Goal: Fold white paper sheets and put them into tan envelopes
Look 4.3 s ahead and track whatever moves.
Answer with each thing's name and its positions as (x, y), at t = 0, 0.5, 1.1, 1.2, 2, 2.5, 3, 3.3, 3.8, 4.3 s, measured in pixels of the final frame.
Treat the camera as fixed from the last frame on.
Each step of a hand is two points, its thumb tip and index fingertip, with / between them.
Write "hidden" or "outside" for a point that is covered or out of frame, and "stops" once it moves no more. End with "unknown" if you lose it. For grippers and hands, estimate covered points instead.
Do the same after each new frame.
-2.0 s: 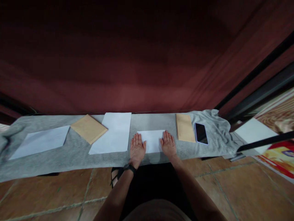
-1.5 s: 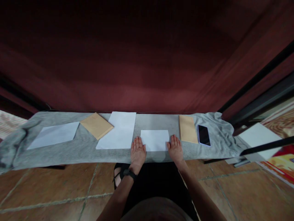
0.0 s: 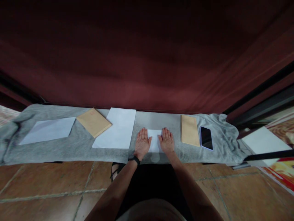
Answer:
folded white paper sheet: (155, 141) (154, 140) (156, 141) (156, 141) (154, 137) (151, 148) (161, 132) (159, 137) (152, 140) (152, 140)
left hand: (150, 138)/(146, 130) (154, 148)/(154, 139) (155, 149)/(152, 139) (155, 149)/(152, 139) (137, 138)/(147, 135) (144, 147)/(145, 140) (143, 141)/(141, 135) (145, 145)/(146, 140) (148, 149)/(144, 142) (148, 148)/(141, 141)
right hand: (160, 136)/(163, 129) (161, 137)/(164, 130) (167, 145)/(169, 146) (165, 146)/(167, 147) (160, 151)/(155, 147) (166, 158)/(158, 152) (174, 134)/(171, 133) (170, 130)/(169, 130) (158, 146)/(156, 140) (159, 159)/(157, 147)

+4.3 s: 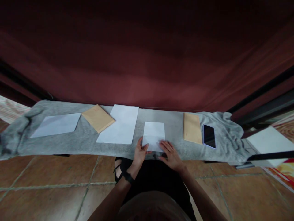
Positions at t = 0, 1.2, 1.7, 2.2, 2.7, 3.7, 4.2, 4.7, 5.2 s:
left hand: (150, 144)/(144, 137) (153, 137)/(151, 129) (151, 152)/(153, 145) (144, 149)/(148, 147) (145, 138)/(145, 137) (144, 133)/(144, 133) (145, 133)/(144, 133) (158, 133)/(157, 128) (153, 135)/(150, 127)
right hand: (161, 155)/(159, 144) (164, 152)/(157, 144) (164, 151)/(158, 144) (165, 151)/(160, 146) (163, 139)/(163, 136) (163, 134)/(164, 131) (156, 137)/(157, 130) (156, 140)/(157, 131) (161, 136)/(163, 129)

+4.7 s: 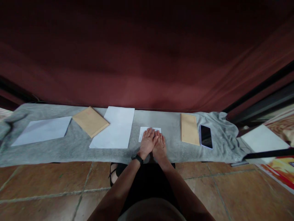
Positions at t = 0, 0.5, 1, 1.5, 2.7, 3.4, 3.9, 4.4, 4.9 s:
folded white paper sheet: (150, 134) (151, 135) (150, 135) (151, 135) (150, 135) (151, 135) (150, 135) (153, 136) (151, 141)
left hand: (155, 136)/(154, 130) (150, 138)/(146, 129) (148, 138)/(145, 130) (149, 139)/(146, 131) (149, 144)/(146, 135) (145, 138)/(141, 130) (145, 137)/(141, 131) (145, 140)/(140, 132) (141, 138)/(143, 127)
right hand: (154, 143)/(154, 133) (159, 138)/(160, 131) (152, 137)/(155, 130) (158, 138)/(160, 130) (156, 145)/(158, 135) (157, 144)/(157, 135) (156, 145)/(157, 136) (157, 142)/(154, 139) (162, 144)/(162, 141)

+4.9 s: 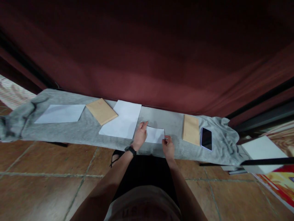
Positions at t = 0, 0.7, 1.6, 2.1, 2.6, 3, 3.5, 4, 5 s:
left hand: (145, 131)/(148, 122) (154, 149)/(156, 140) (154, 153)/(150, 139) (156, 139)/(156, 131) (150, 137)/(152, 129) (149, 136)/(148, 128) (157, 143)/(157, 134) (153, 145)/(153, 136) (160, 140)/(156, 131)
right hand: (164, 139)/(164, 137) (154, 142)/(153, 136) (159, 145)/(162, 136) (160, 144)/(162, 136) (152, 137)/(154, 130) (160, 137)/(162, 130) (162, 138)/(164, 131) (156, 139)/(158, 132) (159, 143)/(160, 135)

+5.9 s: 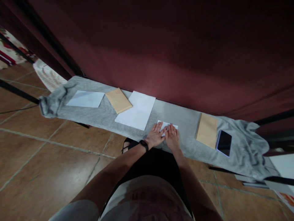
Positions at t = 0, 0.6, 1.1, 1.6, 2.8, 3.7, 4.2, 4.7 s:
folded white paper sheet: (167, 129) (167, 130) (167, 130) (166, 129) (168, 122) (166, 130) stops
left hand: (165, 137)/(166, 127) (160, 133)/(159, 124) (167, 141)/(167, 131) (160, 137)/(163, 132) (163, 129)/(161, 129) (158, 133)/(158, 128) (172, 136)/(172, 128) (169, 138)/(167, 126)
right hand: (167, 133)/(167, 126) (174, 134)/(177, 128) (175, 136)/(178, 129) (174, 138)/(174, 132) (180, 131)/(177, 128) (173, 132)/(175, 126) (168, 138)/(169, 129) (173, 137)/(176, 129)

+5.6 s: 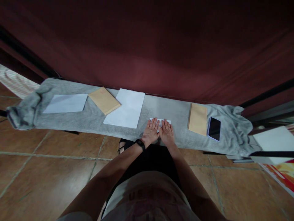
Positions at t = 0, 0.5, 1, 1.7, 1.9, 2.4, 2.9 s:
folded white paper sheet: (160, 126) (161, 126) (160, 126) (166, 118) (165, 122) (161, 124) (160, 124)
left hand: (160, 131)/(160, 122) (160, 131)/(156, 121) (153, 128)/(151, 121) (156, 119)/(156, 118) (159, 127)/(153, 120) (151, 125)/(152, 114) (159, 130)/(162, 123)
right hand: (160, 129)/(162, 122) (166, 129)/(169, 122) (166, 129)/(169, 122) (167, 124)/(165, 120) (170, 123)/(167, 121) (170, 130)/(171, 123) (161, 128)/(161, 122)

